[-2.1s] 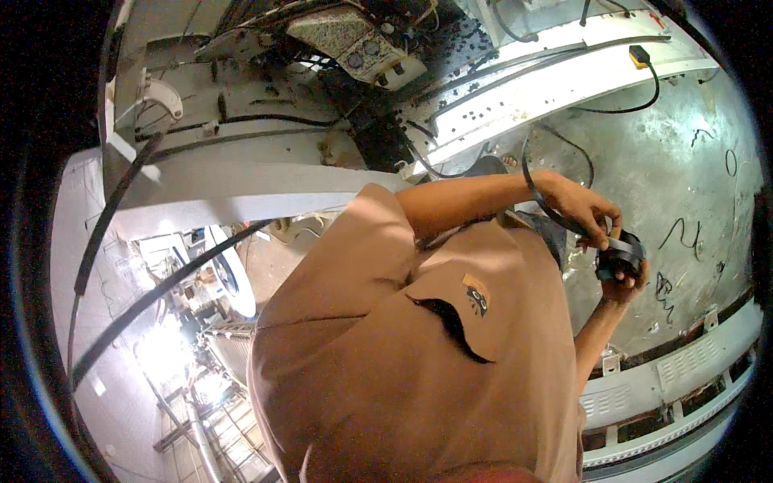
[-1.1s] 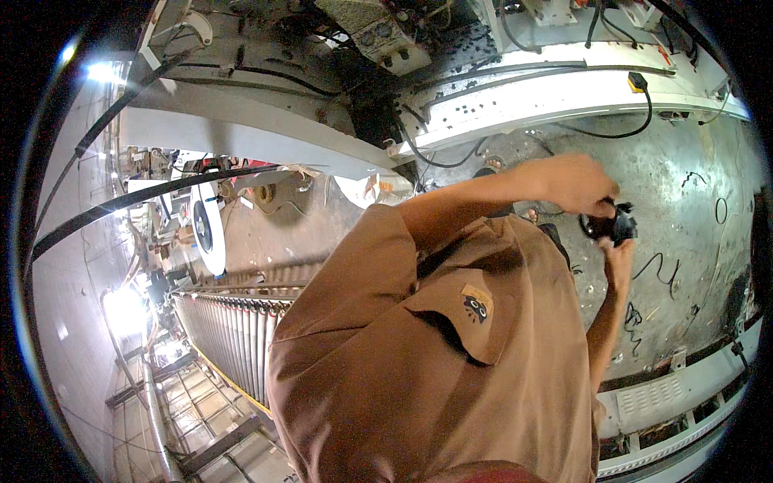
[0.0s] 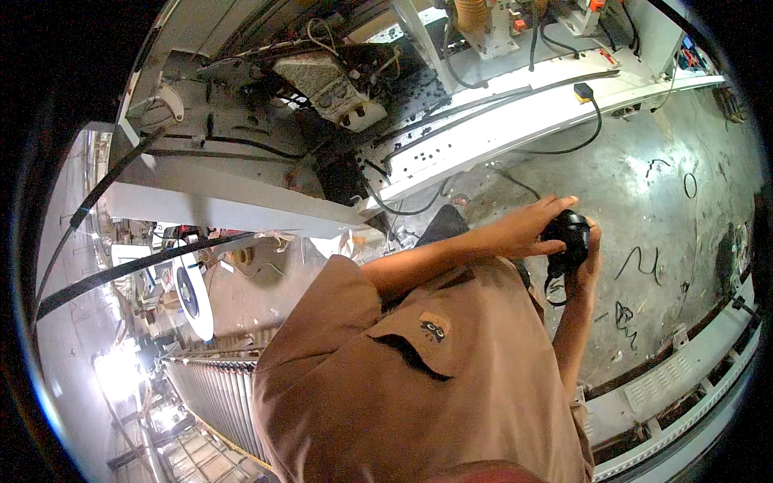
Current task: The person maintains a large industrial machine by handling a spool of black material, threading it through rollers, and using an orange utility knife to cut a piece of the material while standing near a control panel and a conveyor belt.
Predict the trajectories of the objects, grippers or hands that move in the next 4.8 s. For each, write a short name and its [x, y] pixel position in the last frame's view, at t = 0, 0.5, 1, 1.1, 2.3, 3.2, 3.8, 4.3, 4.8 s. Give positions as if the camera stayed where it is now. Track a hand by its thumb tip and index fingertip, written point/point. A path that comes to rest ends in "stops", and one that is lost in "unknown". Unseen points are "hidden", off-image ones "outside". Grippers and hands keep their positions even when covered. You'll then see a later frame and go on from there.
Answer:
bundle of coiled black edge banding: [566, 240] [565, 230] [575, 227] [571, 229] [544, 205] [582, 220] [563, 198] [569, 162] [603, 167]
left hand: [561, 253]/[575, 202] [566, 269]/[579, 197] [589, 255]/[586, 175] [585, 254]/[584, 179] [541, 220]/[546, 171] [565, 211]/[564, 216] [542, 185]/[549, 196] [548, 144]/[548, 147] [537, 151]/[530, 143]
right hand: [598, 229]/[578, 220] [580, 223]/[565, 197] [592, 217]/[576, 199] [586, 217]/[568, 200] [572, 195]/[566, 191] [606, 202]/[585, 202] [583, 175]/[574, 179] [591, 152]/[580, 141] [596, 172]/[609, 155]

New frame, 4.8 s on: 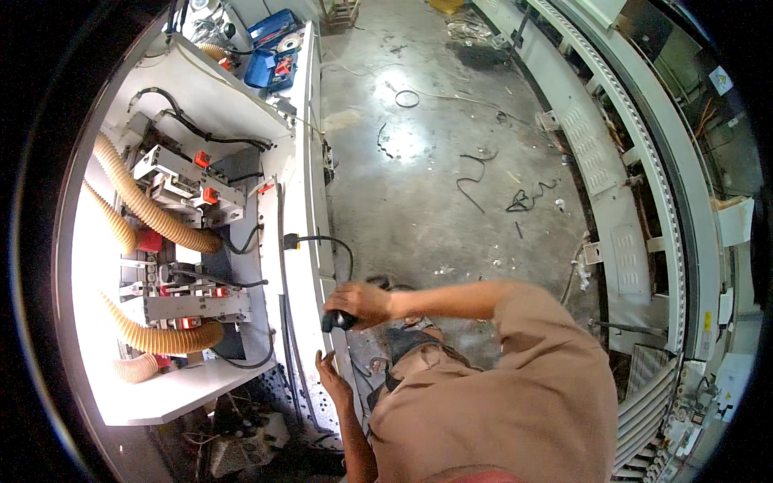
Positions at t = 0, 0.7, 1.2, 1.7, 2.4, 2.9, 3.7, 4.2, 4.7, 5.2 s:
left hand: [323, 363]/[320, 351] [355, 384]/[347, 381] [359, 393]/[352, 390] [363, 414]/[355, 414] [375, 454]/[372, 454] outside outside outside outside outside
right hand: [344, 326]/[329, 311] [424, 284]/[417, 269] [426, 294]/[428, 287] [422, 316]/[423, 312] [368, 339]/[368, 330] [364, 458]/[359, 454] outside outside outside outside

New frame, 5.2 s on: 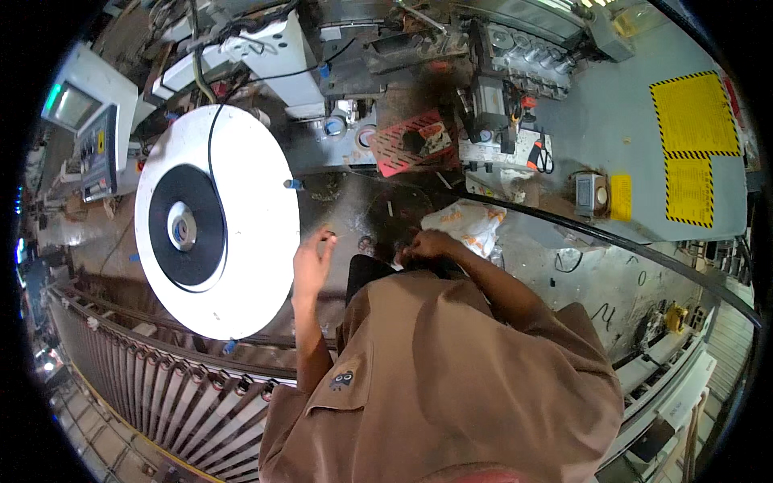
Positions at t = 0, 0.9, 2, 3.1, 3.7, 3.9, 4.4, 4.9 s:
black edge banding strip on spool: [290, 74] [290, 74] [324, 70] [305, 88] [305, 88] [306, 87] [294, 87] [294, 78]
left hand: [332, 239]/[325, 231] [340, 93]/[339, 87] [348, 61]/[335, 62] [305, 75]/[307, 83] [306, 77]/[304, 87] [305, 78]/[305, 87] [298, 79]/[298, 89] [303, 78]/[290, 90]
right hand: [406, 252]/[419, 253] [397, 221]/[408, 224] [498, 143]/[499, 150] [509, 31]/[508, 26] [500, 41]/[500, 43] [514, 35]/[513, 32] [561, 121]/[560, 119] [542, 157]/[547, 160]

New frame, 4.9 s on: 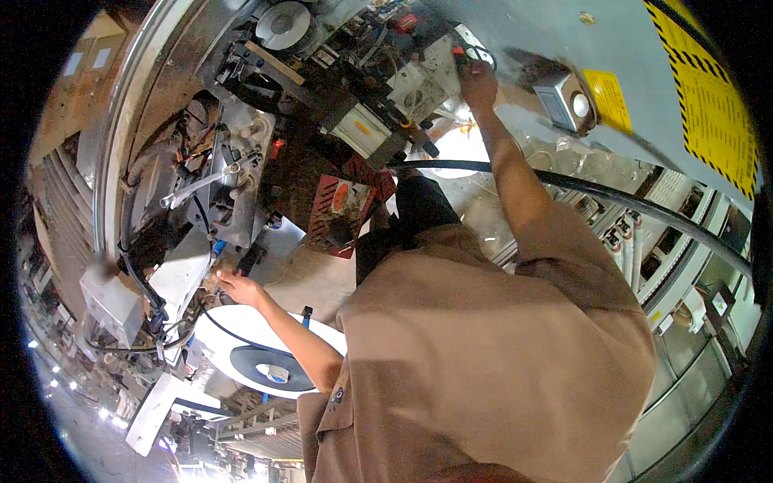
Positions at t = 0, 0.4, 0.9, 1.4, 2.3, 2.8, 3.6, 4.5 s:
orange and black utility knife: [460, 59] [458, 59] [477, 72] [367, 152] [333, 220] [261, 176] hidden [226, 138]
black edge banding strip on spool: [211, 263] [211, 264] [199, 323] stops
left hand: [218, 272]/[221, 270] [224, 300]/[231, 296] [226, 309]/[221, 303] [348, 216]/[345, 197] [333, 239]/[329, 223] [262, 196]/[240, 190] [222, 114]/[204, 123] [221, 135]/[205, 142]
right hand: [463, 68]/[471, 63] [460, 70]/[473, 65] [485, 77]/[476, 76] [381, 153]/[343, 163] [342, 228]/[319, 220] [334, 172]/[321, 143] [360, 152]/[375, 145] [343, 136]/[359, 134]

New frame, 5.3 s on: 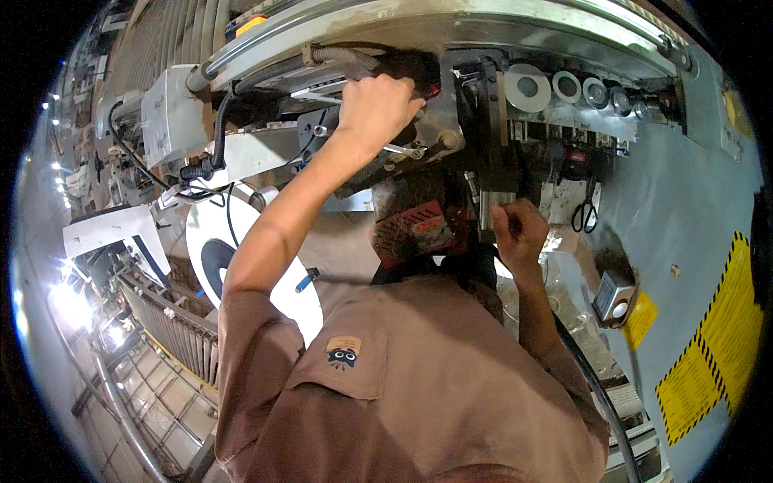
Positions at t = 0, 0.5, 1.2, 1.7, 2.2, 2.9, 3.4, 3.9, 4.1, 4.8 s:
orange and black utility knife: [425, 93] [419, 94] [411, 97] [372, 122] [409, 166] [404, 96] [423, 94] [417, 99] [419, 100] [410, 100]
left hand: [419, 105]/[399, 96] [425, 99]/[411, 92] [406, 109]/[394, 95] [365, 139]/[354, 135] [396, 192]/[387, 185] [395, 112]/[383, 104] [413, 107]/[397, 104] [401, 119]/[387, 113] stops
right hand: [494, 208]/[503, 217] [493, 208]/[502, 218] [492, 203]/[500, 211] [469, 190]/[476, 172] [412, 164]/[408, 158] [479, 175]/[470, 182] [487, 168]/[480, 173] [489, 175]/[481, 179] [497, 176]/[489, 178] [515, 169]/[509, 170]

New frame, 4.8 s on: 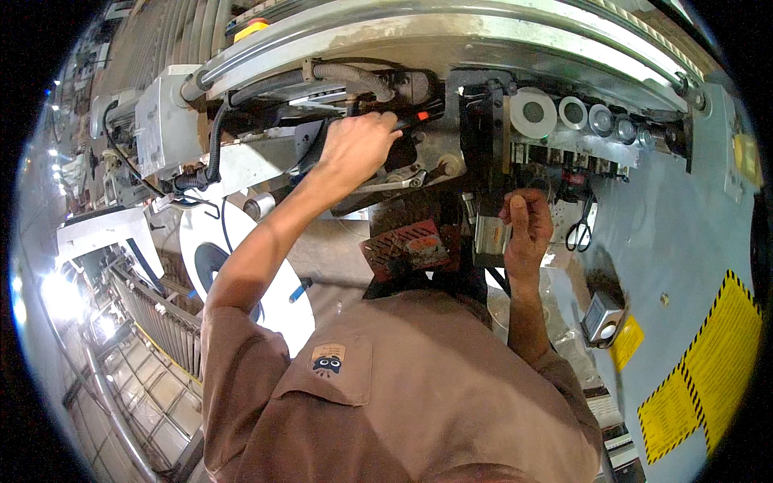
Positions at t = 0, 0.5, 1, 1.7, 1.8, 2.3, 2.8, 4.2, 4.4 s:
orange and black utility knife: [413, 120] [416, 115] [404, 116] [416, 113] [424, 112] [416, 117] [412, 121] [428, 112] [421, 115]
right hand: [516, 201]/[510, 200] [532, 206]/[525, 206] [533, 207]/[527, 208] [512, 210]/[506, 211] [509, 210]/[504, 211] [513, 208]/[508, 210] [520, 207]/[514, 209] stops

